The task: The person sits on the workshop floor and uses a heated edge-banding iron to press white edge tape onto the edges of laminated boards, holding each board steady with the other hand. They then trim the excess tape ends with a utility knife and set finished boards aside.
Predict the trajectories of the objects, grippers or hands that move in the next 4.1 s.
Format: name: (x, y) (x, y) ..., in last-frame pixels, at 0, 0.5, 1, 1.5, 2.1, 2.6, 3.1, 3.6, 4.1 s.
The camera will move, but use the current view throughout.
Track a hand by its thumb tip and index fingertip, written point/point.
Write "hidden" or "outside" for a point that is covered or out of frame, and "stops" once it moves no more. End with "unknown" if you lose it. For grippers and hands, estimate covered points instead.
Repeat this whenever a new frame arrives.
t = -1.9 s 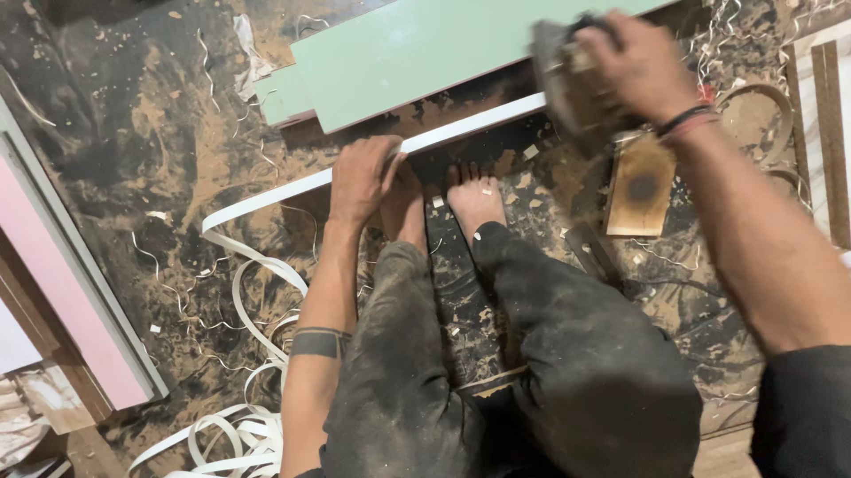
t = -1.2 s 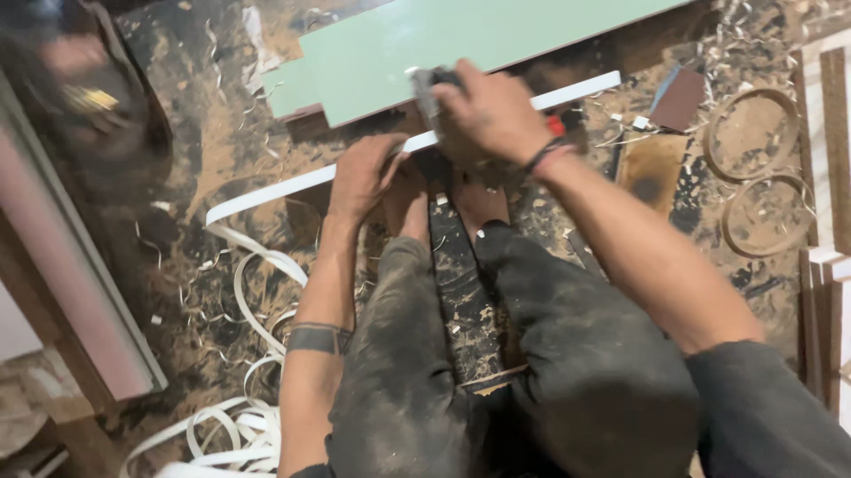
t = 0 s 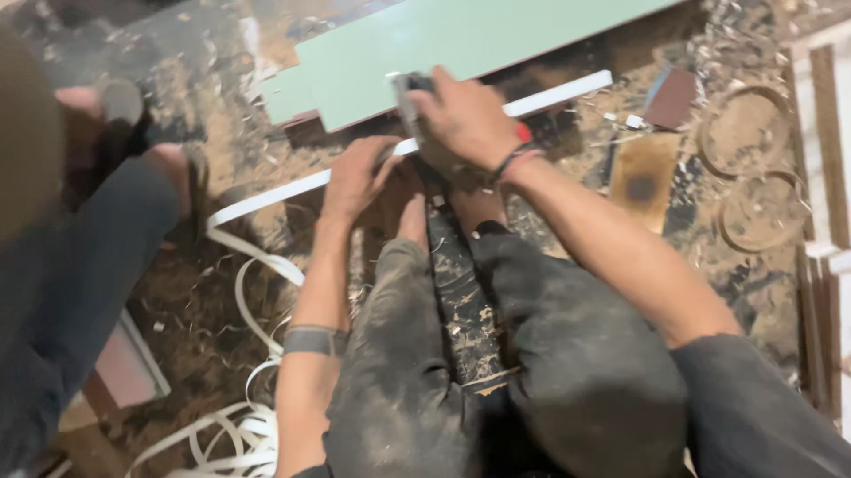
edge-banding iron with black handle: (433, 130) (585, 77) (508, 103) (431, 140) (569, 88) (553, 91) (428, 138) (628, 72) (461, 127)
pink laminated board: (418, 149) (425, 144) (418, 146) (421, 147) (458, 141) (422, 147) (414, 149) stops
long white edge tape: (214, 227) (213, 227) (211, 228) (211, 223) (260, 209) (207, 223) stops
left hand: (400, 160)/(396, 141) (396, 157)/(393, 143) (400, 155)/(396, 141) (390, 159)/(386, 148) (469, 150)/(469, 127) (379, 160)/(382, 148) stops
right hand: (415, 95)/(438, 89) (591, 24)/(599, 26) (502, 57)/(520, 57) (412, 98)/(438, 91) (575, 37)/(599, 39) (554, 39)/(578, 41) (410, 106)/(433, 99) (642, 7)/(651, 0) (443, 81)/(460, 76)

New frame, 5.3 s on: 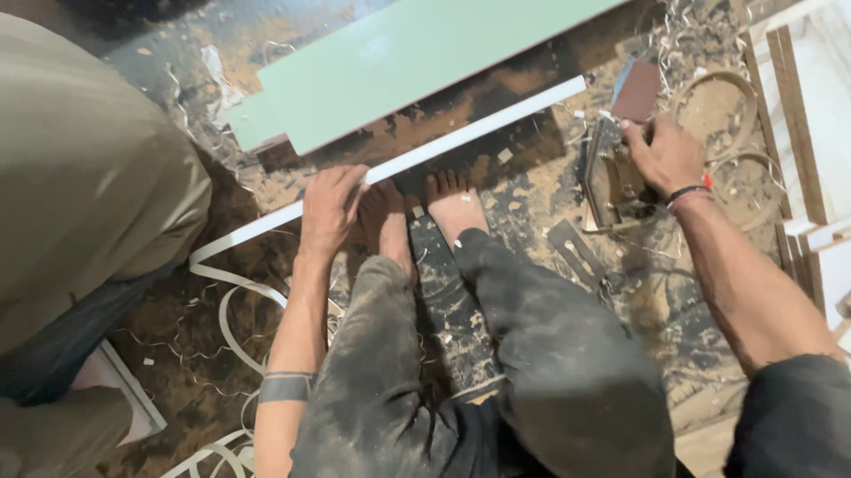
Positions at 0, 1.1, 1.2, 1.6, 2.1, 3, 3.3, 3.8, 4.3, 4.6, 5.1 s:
pink laminated board: (399, 169) (398, 167) (392, 170) (400, 165) (402, 160) (392, 164) (406, 161) (421, 156) stops
long white edge tape: (195, 263) (191, 260) (193, 258) (195, 259) (199, 256) (213, 259) (219, 255) (234, 254) (227, 256) (225, 254) (219, 256)
black power cord with connector: hidden hidden hidden hidden hidden hidden (619, 286) (617, 283) (662, 222) (661, 223) (652, 219)
left hand: (368, 189)/(365, 171) (370, 187)/(366, 167) (370, 185)/(368, 166) (367, 186)/(367, 168) (367, 184)/(367, 165) (354, 180)/(360, 163) (352, 175)/(357, 159) (380, 171)/(385, 154) stops
right hand: (624, 126)/(647, 138) (510, 81)/(522, 76) (492, 90)/(500, 79) (443, 145)/(434, 126) (379, 170)/(362, 132) (574, 216)/(576, 207) (653, 294)/(653, 289) (623, 290)/(623, 270) (684, 236)/(680, 216) (684, 230)/(680, 214) (693, 192)/(685, 183)

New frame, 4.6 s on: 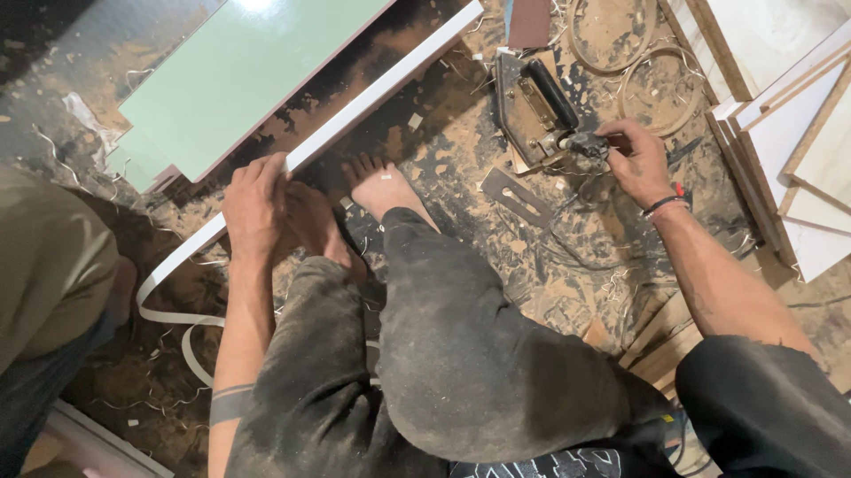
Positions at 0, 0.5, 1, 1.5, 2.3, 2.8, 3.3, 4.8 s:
edge-banding iron with black handle: (532, 110) (532, 110) (532, 110) (532, 110) (532, 110) (532, 110) (535, 112) (366, 81)
pink laminated board: (319, 146) (320, 145) (332, 144) (324, 147) (323, 146) (399, 80) (397, 80) (391, 93)
long white edge tape: (141, 305) (138, 308) (130, 307) (129, 308) (132, 309) (204, 266) (206, 265) (207, 278)
black power cord with connector: (588, 146) (577, 144) (577, 144) (577, 144) (577, 144) (577, 144) (577, 144) (444, 98)
left hand: (285, 175)/(283, 157) (288, 177)/(286, 155) (296, 182)/(289, 159) (297, 182)/(289, 160) (298, 176)/(288, 155) (281, 188)/(273, 175) stops
right hand: (611, 147)/(603, 131) (607, 106)/(596, 99) (414, 10)/(442, 18) (334, 102)/(352, 92) (314, 159)/(301, 130) (461, 45)/(454, 7) (530, 79)/(541, 86) (341, 36)/(361, 30)

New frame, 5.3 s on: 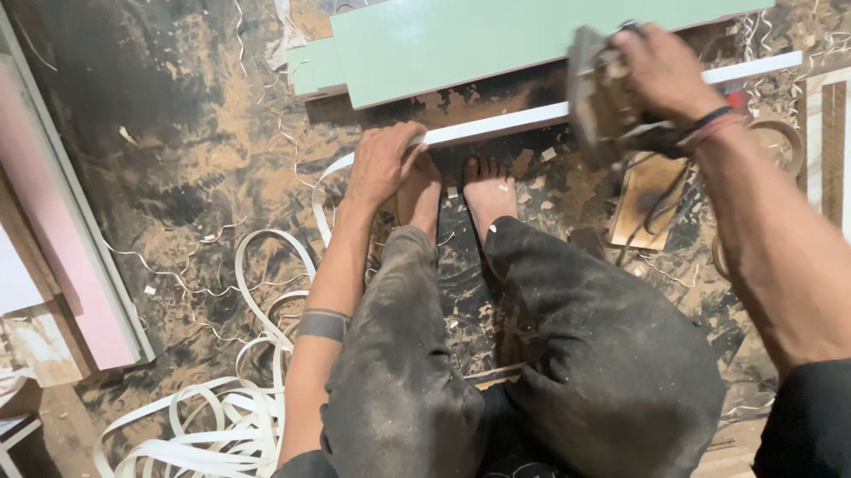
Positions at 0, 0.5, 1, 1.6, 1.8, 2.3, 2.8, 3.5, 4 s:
edge-banding iron with black handle: (606, 98) (453, 133) (446, 133) (566, 105) (628, 95) (581, 101) (447, 132) stops
pink laminated board: (561, 117) (560, 116) (557, 115) (586, 113) (580, 115) (574, 114) (563, 111) (561, 112) (568, 110)
long white edge tape: (318, 193) (314, 201) (315, 201) (342, 182) (274, 240) (314, 168) (310, 178) (312, 193) (328, 184)
black power cord with connector: (660, 141) (511, 170) (505, 168) (618, 148) (678, 140) (629, 143) (505, 167) stops
left hand: (423, 146)/(420, 133) (404, 138)/(404, 133) (411, 136)/(407, 138) (433, 139)/(430, 121) (482, 127)/(481, 103) (415, 151)/(413, 135) (409, 142)/(407, 133) (416, 134)/(409, 137) (415, 143)/(419, 136)
right hand: (620, 35)/(626, 51) (441, 82)/(464, 85) (433, 82)/(457, 87) (570, 52)/(590, 57) (645, 37)/(656, 42) (588, 46)/(607, 48) (432, 86)/(461, 83) stops

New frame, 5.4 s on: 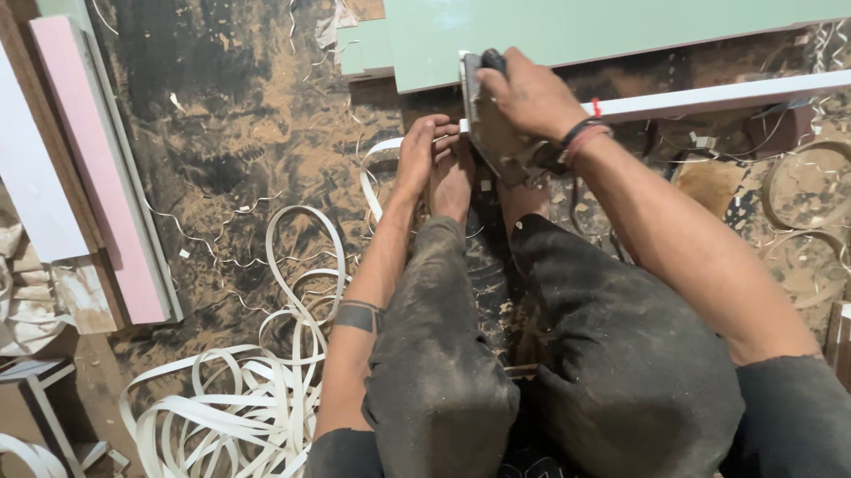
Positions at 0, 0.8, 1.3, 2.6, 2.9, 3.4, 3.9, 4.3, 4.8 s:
edge-banding iron with black handle: (495, 119) (668, 92) (600, 96) (538, 107) (686, 105) (712, 340) (704, 210) (693, 210) (693, 210)
long white edge tape: (367, 162) (367, 161) (367, 164) (367, 159) (371, 157) (376, 155) (380, 151) (377, 147) (372, 145)
black power cord with connector: (549, 158) (718, 145) (648, 145) (588, 152) (734, 160) (759, 392) (717, 266) (714, 246) (714, 246)
left hand: (431, 117)/(448, 114) (461, 124)/(462, 117) (439, 113)/(461, 121) (461, 125)/(460, 116) (456, 126)/(457, 117) (454, 125)/(454, 118) (459, 136)/(456, 123) stops
right hand: (485, 74)/(510, 75) (692, 31)/(698, 41) (604, 43)/(618, 50) (537, 62)/(559, 63) (707, 58)/(722, 67) (717, 298)/(720, 304) (729, 170)/(712, 196) (647, 69)/(658, 79) (456, 105)/(475, 104)

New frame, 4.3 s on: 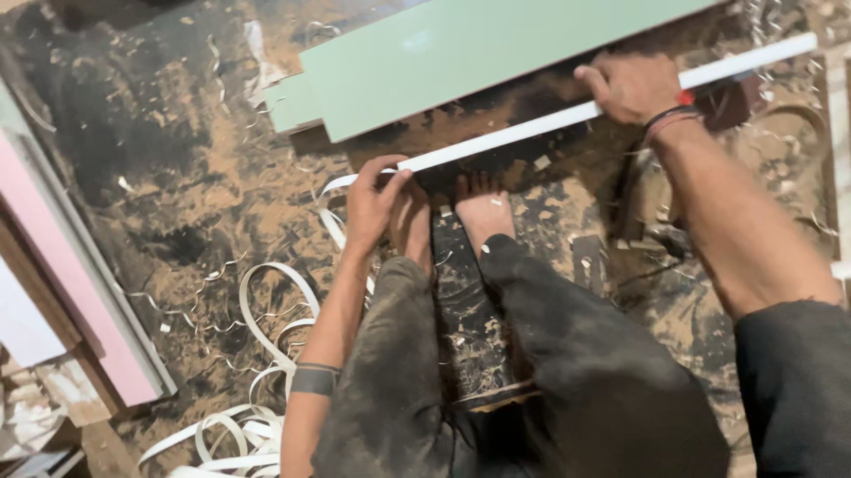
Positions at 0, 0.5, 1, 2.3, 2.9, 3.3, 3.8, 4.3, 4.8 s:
pink laminated board: (578, 117) (582, 117) (572, 118) (579, 123) (578, 125) (579, 115) (540, 144) (506, 116) (512, 177)
long white edge tape: (324, 198) (321, 196) (309, 207) (314, 198) (312, 198) (324, 201) outside (273, 427) (317, 379)
left hand: (406, 174)/(403, 161) (410, 172)/(399, 162) (468, 181)/(453, 113) (433, 160)/(437, 140) (431, 167)/(442, 130) (413, 154)/(391, 94) (611, 215)/(699, 145) (465, 179)/(383, 45) (376, 136)/(343, 61)
right hand: (581, 70)/(596, 75) (394, 142)/(417, 135) (508, 111)/(520, 118) (520, 88)/(536, 103) (580, 98)/(595, 80) (533, 124)/(540, 105) (517, 148)/(520, 109) (513, 127)/(513, 80) (549, 107)/(562, 59)

